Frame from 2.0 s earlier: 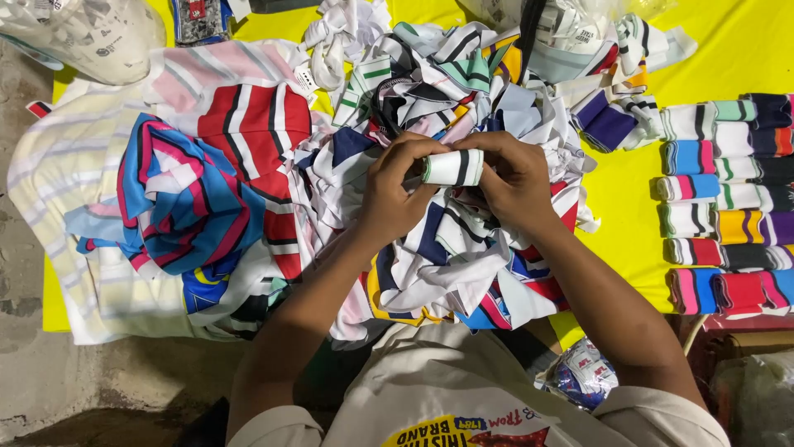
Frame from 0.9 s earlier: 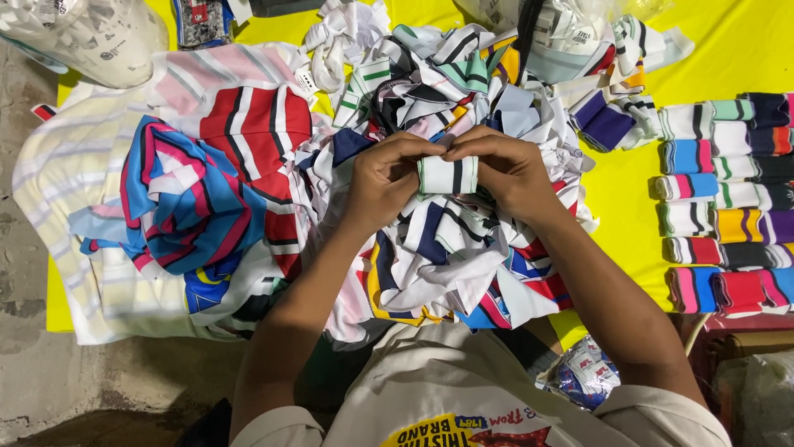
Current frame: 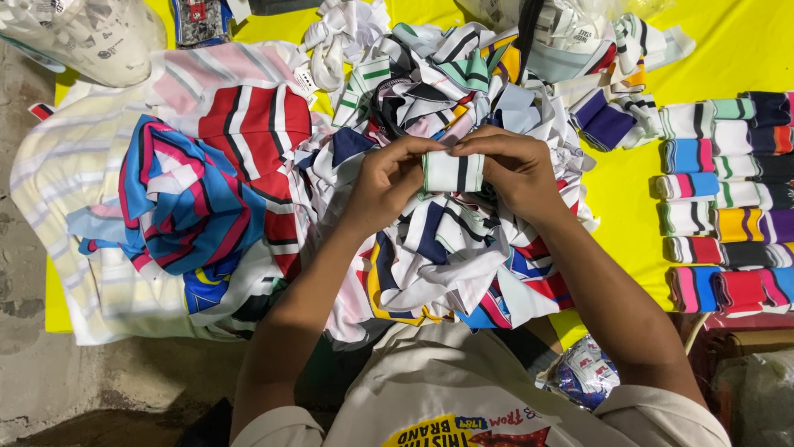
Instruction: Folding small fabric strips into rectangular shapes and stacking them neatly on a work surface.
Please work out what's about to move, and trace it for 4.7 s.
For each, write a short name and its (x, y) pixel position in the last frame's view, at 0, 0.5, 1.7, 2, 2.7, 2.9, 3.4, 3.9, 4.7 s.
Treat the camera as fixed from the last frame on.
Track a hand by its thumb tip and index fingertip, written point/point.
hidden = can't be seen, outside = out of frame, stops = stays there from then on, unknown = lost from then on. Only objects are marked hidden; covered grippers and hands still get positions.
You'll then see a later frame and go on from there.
white fabric strip with black stripe and green edge: (453, 171) (447, 161) (446, 154) (446, 154) (438, 153) (437, 154) (442, 151) (443, 151) (452, 151)
left hand: (428, 167)/(441, 150) (432, 157)/(435, 152) (439, 157)/(439, 153) (443, 160)/(441, 153) (432, 156)/(437, 152) (434, 156)/(437, 150) (438, 158)/(441, 159) (435, 153)/(440, 150) (442, 161)/(442, 154)
right hand: (466, 158)/(457, 150) (474, 147)/(453, 128) (450, 162)/(447, 143) (453, 160)/(448, 143) (455, 155)/(445, 146) (458, 154)/(448, 148) (460, 153)/(454, 147) (461, 150)/(454, 142) (463, 147)/(456, 134)

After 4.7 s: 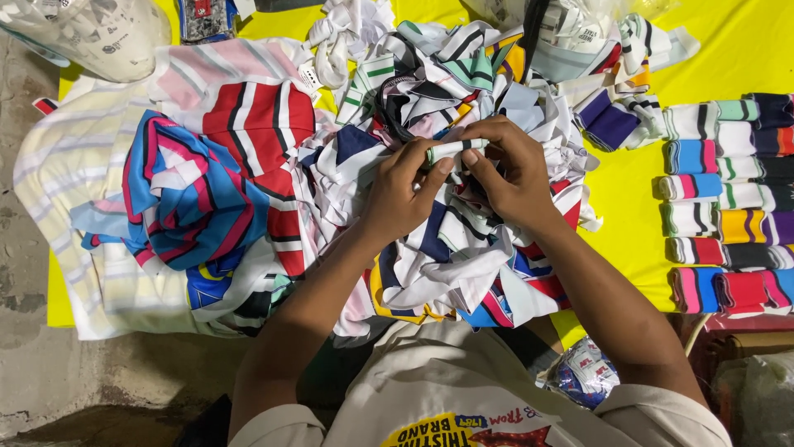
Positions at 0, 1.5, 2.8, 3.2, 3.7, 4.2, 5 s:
white fabric strip with black stripe and green edge: (457, 150) (693, 214) (728, 265) (715, 291) (711, 288) (708, 280) (709, 281)
left hand: (447, 159)/(446, 153) (469, 179)/(462, 182) stops
right hand: (467, 146)/(461, 133) (708, 214)/(704, 190) (738, 268)/(743, 253) (729, 289)/(746, 299) (728, 284)/(747, 304) (713, 281)/(733, 295) (696, 293)/(710, 291)

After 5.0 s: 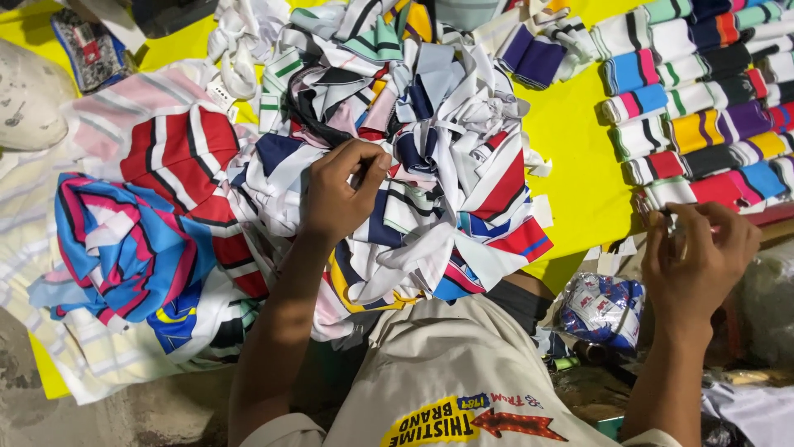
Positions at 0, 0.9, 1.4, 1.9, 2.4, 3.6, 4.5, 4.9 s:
white fabric strip with black stripe and green edge: (413, 205) (413, 205) (363, 173) (385, 161) (366, 149) (370, 146) (366, 137) (369, 137)
plain white fabric scrap: (416, 257) (420, 243) (398, 148) (447, 94) (433, 83) (406, 77) stops
left hand: (383, 157)/(384, 165) (397, 180)/(400, 168) (305, 131)/(312, 127) (357, 155)/(336, 110) (325, 137)/(330, 134) (364, 163)/(356, 159) (337, 144)/(349, 151) (355, 147)/(355, 136)
right hand: (661, 212)/(674, 207) (449, 207)/(437, 194) (393, 102)/(387, 98) (460, 43)/(449, 58) (449, 78)/(429, 37) (378, 140)/(367, 139) (368, 145)/(364, 142) (378, 140)/(374, 139)

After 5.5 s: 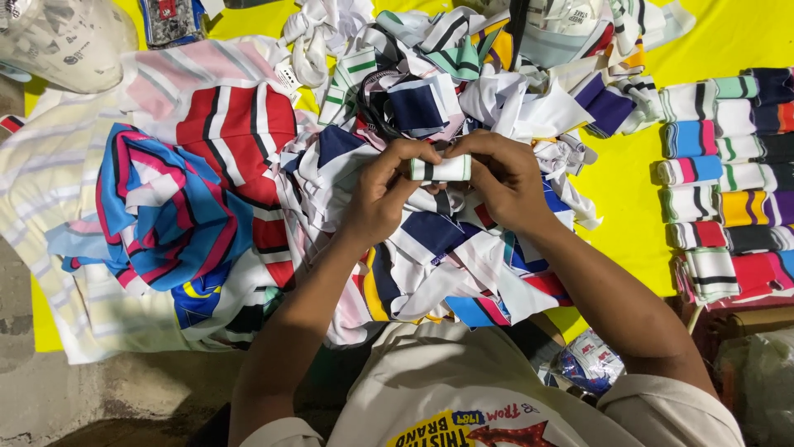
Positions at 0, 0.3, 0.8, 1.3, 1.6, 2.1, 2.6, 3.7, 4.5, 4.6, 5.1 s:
white fabric strip with black stripe and green edge: (439, 169) (438, 172) (438, 163) (440, 154) (440, 154) (439, 157) (439, 162) (721, 223) (710, 234) stops
left hand: (426, 170)/(440, 164) (410, 167)/(433, 164) (428, 166)/(439, 147) (436, 164)/(432, 147) (436, 165)/(432, 150) (438, 164)/(434, 149) (435, 161)/(438, 155) (455, 175)/(455, 166) (450, 173)/(454, 168) (450, 172)/(454, 167) (462, 193)/(463, 154)
right hand: (463, 157)/(450, 151) (466, 160)/(449, 159) (455, 159)/(448, 149) (456, 153)/(453, 131) (455, 156)/(450, 134) (455, 154)/(445, 133) (456, 155)/(443, 137) (725, 218)/(738, 201) (730, 231)/(746, 208) (726, 233)/(733, 213) (606, 200)/(598, 188)

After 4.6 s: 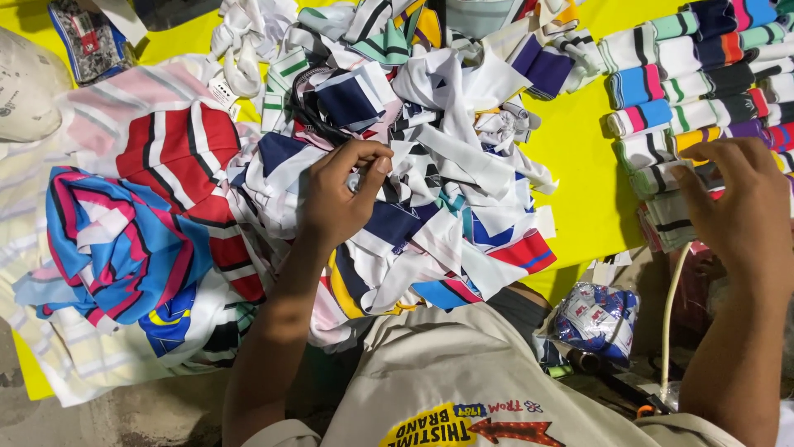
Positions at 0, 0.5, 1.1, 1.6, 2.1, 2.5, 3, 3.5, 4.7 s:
long pale grey-white fabric strip: (463, 159) (463, 159) (365, 151) (400, 126) (398, 122) (403, 114) (406, 141) (346, 165) (369, 173)
left hand: (383, 161)/(388, 155) (398, 180)/(395, 140) (321, 144)/(337, 136) (356, 169)/(353, 195) (332, 146)/(329, 116) (268, 135)/(286, 114) (346, 174)/(357, 130) (306, 170)/(321, 163) (384, 187)/(373, 178)
right hand: (683, 176)/(687, 154) (548, 162)/(538, 152) (386, 143)/(373, 142) (441, 85)/(425, 88) (470, 111)/(450, 100) (515, 90)/(492, 77) (432, 158)/(431, 142) (382, 189)/(371, 160) (377, 178)/(371, 166)

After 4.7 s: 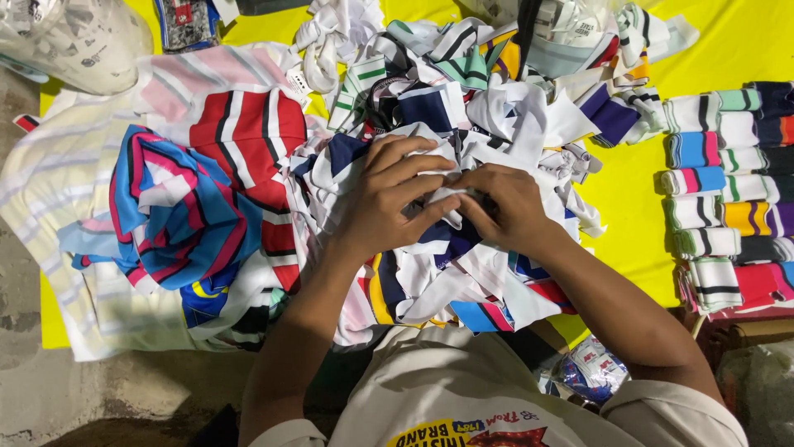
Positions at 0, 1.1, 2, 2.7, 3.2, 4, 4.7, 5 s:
long pale grey-white fabric strip: (444, 186) (439, 192) (428, 178) (430, 179) (460, 191) (440, 191) (508, 121) (506, 115)
left hand: (462, 202)/(450, 191) (449, 188)/(445, 182) (391, 165)/(391, 125) (371, 205)/(378, 200) (443, 183)/(438, 176) (419, 184)/(411, 139) (421, 164)/(416, 148) (400, 159)/(400, 146)
right hand: (452, 192)/(450, 180) (448, 197)/(453, 188) (462, 184)/(459, 162) (482, 152)/(480, 145) (459, 180)/(449, 166) (449, 203)/(461, 209) (586, 109)/(574, 86) (576, 110)/(579, 81)

